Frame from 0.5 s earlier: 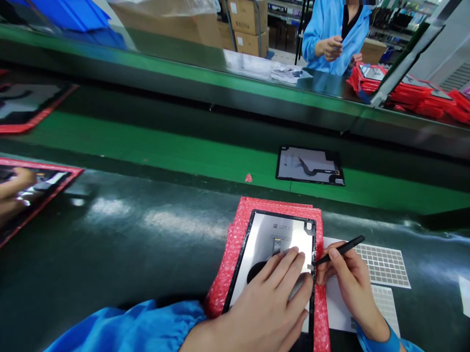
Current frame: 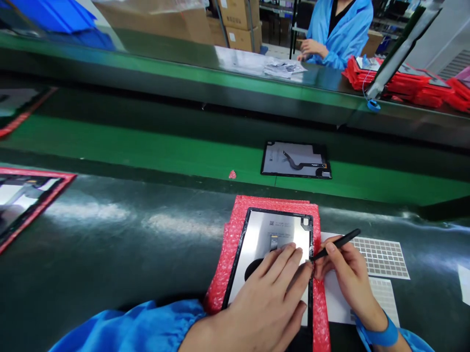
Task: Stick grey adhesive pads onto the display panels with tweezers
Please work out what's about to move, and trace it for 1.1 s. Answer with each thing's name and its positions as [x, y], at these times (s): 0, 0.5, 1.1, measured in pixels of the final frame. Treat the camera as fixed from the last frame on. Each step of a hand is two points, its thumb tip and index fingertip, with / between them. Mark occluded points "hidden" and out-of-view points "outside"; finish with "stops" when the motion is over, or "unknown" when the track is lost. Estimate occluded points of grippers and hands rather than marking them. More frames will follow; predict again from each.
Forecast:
black tweezers: [336, 244] [396, 283] [387, 304]
right hand: [327, 243]/[322, 248] [380, 281]/[377, 278] [369, 304]/[366, 306]

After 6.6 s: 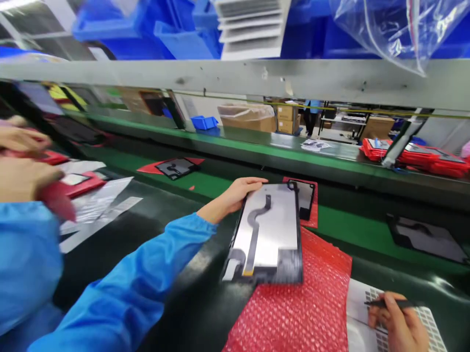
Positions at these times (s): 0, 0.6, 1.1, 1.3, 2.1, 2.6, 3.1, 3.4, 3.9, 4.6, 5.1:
black tweezers: [393, 304] [399, 292] [394, 285] [392, 285] [363, 297] [362, 297] [394, 302] outside outside [410, 338] [306, 256]
display panel with flex cable: [266, 233] [300, 314] [298, 314] [302, 295] stops
left hand: [263, 182]/[264, 183] [305, 248]/[302, 247] [297, 249]/[291, 235] [305, 270]/[303, 258] outside/[335, 323] outside/[336, 317] outside/[334, 315] outside/[330, 313] outside/[331, 306] outside/[336, 321] [311, 346]/[306, 311]
right hand: [386, 297]/[382, 300] [387, 287]/[383, 289] [382, 282]/[381, 287] [380, 279]/[380, 287] [354, 293]/[350, 301] [352, 296]/[348, 302] [385, 299]/[378, 300] outside outside [399, 335]/outside [291, 251]/[295, 263]

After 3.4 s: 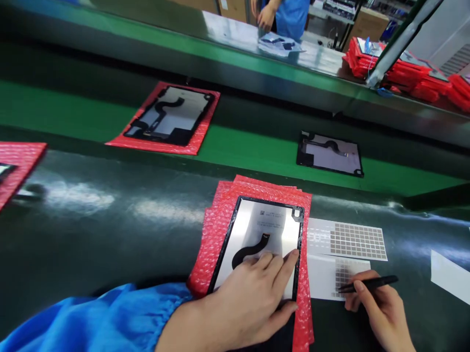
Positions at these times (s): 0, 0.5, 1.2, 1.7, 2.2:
black tweezers: [369, 284] [364, 287] [367, 265] [262, 215] [267, 215]
left hand: [289, 302]/[294, 255] [289, 299]/[295, 252] [297, 316]/[299, 265] [272, 293]/[267, 262] [270, 310]/[246, 265]
right hand: [357, 283]/[352, 289] [348, 287]/[344, 297] [358, 265]/[353, 275] [237, 213]/[249, 221] [246, 217]/[254, 223]

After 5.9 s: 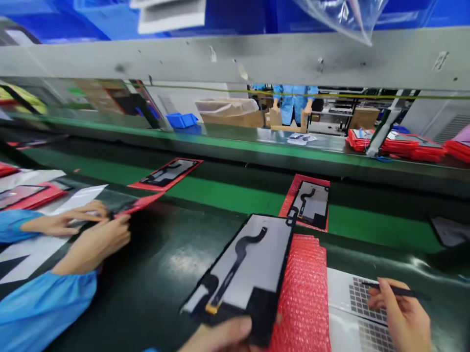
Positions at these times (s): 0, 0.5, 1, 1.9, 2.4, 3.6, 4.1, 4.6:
black tweezers: [393, 289] [381, 284] [377, 278] [379, 277] [362, 284] [346, 291] [349, 289] [404, 331]
display panel with flex cable: [246, 274] [280, 319] [285, 299] stops
small grey adhesive pad: hidden hidden hidden hidden [336, 297] [318, 306] [318, 304] hidden
left hand: [244, 294]/[255, 296] outside unknown
right hand: [379, 279]/[379, 283] [367, 278]/[367, 281] [364, 273]/[367, 279] [366, 272]/[369, 280] [357, 278]/[355, 288] [334, 288]/[333, 302] [342, 284]/[339, 297] [385, 324]/[386, 331]

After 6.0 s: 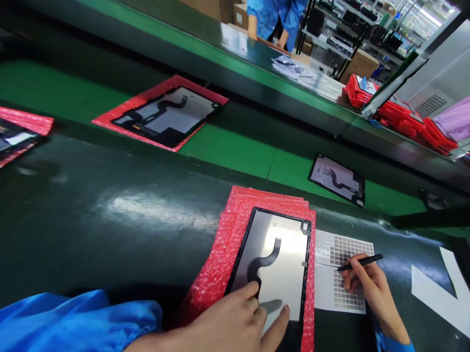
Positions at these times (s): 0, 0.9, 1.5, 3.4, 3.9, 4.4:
black tweezers: [360, 262] [281, 232] [278, 230] hidden hidden hidden
display panel with flex cable: [270, 274] [270, 274] [270, 274] [220, 124] [107, 90] [107, 90]
display panel with flex cable: [337, 179] [337, 179] [337, 179] [337, 179] [337, 179] [279, 142]
red bubble wrap sleeve: [264, 271] [264, 271] [264, 271] [212, 134] [100, 94] [100, 94]
left hand: [264, 333]/[286, 311] [275, 330]/[253, 298] [266, 302]/[273, 288] [215, 103]/[212, 105] [245, 126]/[239, 128] [259, 101]/[256, 104]
right hand: [352, 259]/[350, 265] [264, 228]/[265, 237] [261, 230]/[263, 236] unknown

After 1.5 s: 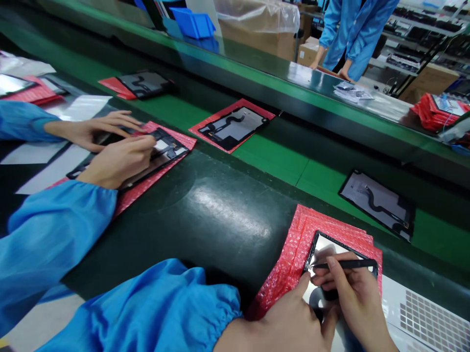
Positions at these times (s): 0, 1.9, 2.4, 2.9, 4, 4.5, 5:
black tweezers: [344, 264] hidden hidden hidden [436, 309] [436, 309] [418, 303]
display panel with flex cable: [338, 291] [314, 157] [273, 142] stops
display panel with flex cable: [377, 203] [377, 203] [377, 203] [367, 174] [316, 300] stops
red bubble wrap sleeve: [329, 284] [305, 165] [269, 145] stops
left hand: [321, 342]/[324, 326] [293, 132]/[288, 133] [308, 149]/[301, 150] [332, 132]/[326, 133] unknown

